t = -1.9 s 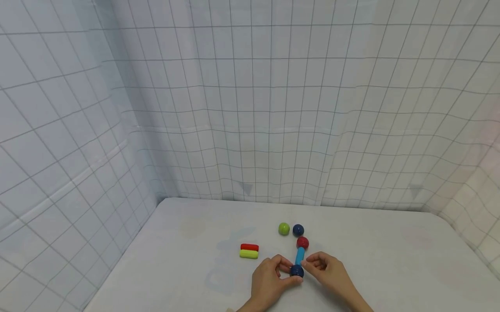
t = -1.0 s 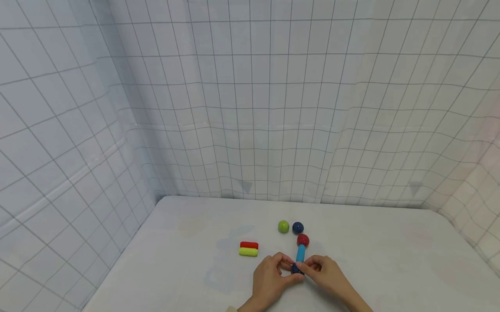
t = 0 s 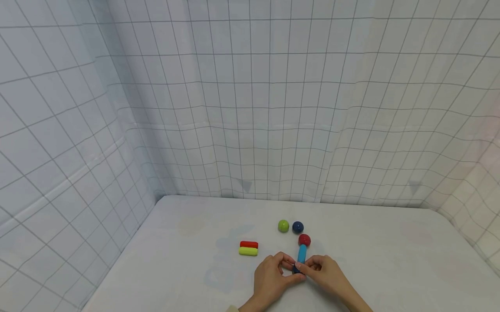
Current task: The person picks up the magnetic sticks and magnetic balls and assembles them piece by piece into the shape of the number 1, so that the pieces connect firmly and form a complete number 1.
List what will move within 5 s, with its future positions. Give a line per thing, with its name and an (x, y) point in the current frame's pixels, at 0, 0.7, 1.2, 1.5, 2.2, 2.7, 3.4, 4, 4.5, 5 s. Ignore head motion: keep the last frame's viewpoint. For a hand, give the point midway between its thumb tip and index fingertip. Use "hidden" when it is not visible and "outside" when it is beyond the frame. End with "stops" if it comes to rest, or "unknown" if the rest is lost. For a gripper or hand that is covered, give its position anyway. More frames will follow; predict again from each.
left hand: (291, 268) (292, 267) (293, 268) (293, 268) (289, 266) (265, 259) (247, 252) (244, 252) (243, 253) (243, 256)

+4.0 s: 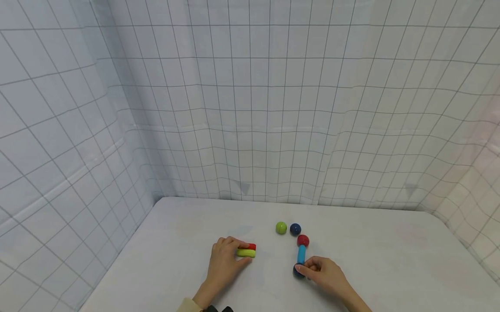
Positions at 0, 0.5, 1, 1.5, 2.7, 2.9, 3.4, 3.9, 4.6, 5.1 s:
yellow magnetic stick: (246, 253) (246, 254) (247, 257) (248, 260) (259, 264) (261, 265) (268, 270) (278, 275) (285, 284) (287, 285)
left hand: (242, 253) (241, 254) (241, 257) (243, 261) (254, 268) (255, 270) (262, 273) (272, 278) (279, 281) (281, 282)

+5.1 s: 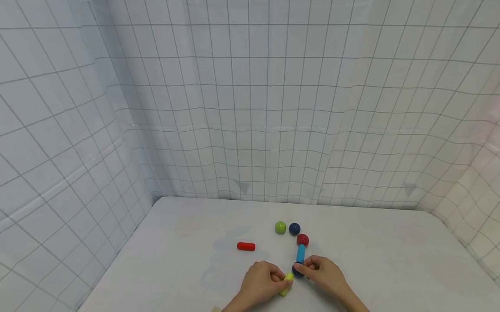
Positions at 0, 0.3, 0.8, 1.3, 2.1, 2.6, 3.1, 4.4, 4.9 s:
yellow magnetic stick: (287, 284) (288, 284) (290, 285) (291, 285) (293, 285) (293, 286) (295, 285) (297, 284) (299, 281)
left hand: (280, 282) (282, 283) (284, 283) (284, 283) (285, 283) (286, 282) (287, 282) (289, 281) (291, 278)

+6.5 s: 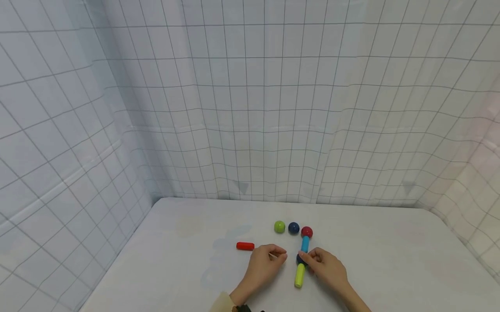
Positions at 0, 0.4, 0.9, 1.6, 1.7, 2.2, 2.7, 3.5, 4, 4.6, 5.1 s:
green magnetic ball: (280, 227) (280, 227) (280, 227) (280, 227) (280, 227) (280, 228) (279, 231) (280, 236) (280, 243) (280, 250) (280, 255)
left hand: (279, 254) (272, 233) (272, 225) (275, 224) (276, 225) (275, 227) (274, 230) (276, 236) (276, 242) (277, 250) (276, 254)

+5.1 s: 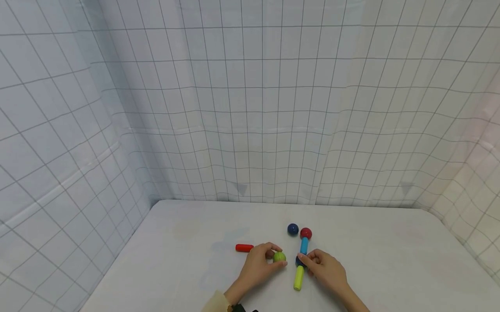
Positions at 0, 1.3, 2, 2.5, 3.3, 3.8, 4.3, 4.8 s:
green magnetic ball: (280, 258) (284, 276) (286, 284) (288, 287) (288, 289) stops
left hand: (276, 257) (280, 275) (283, 282) (285, 285) (286, 288) stops

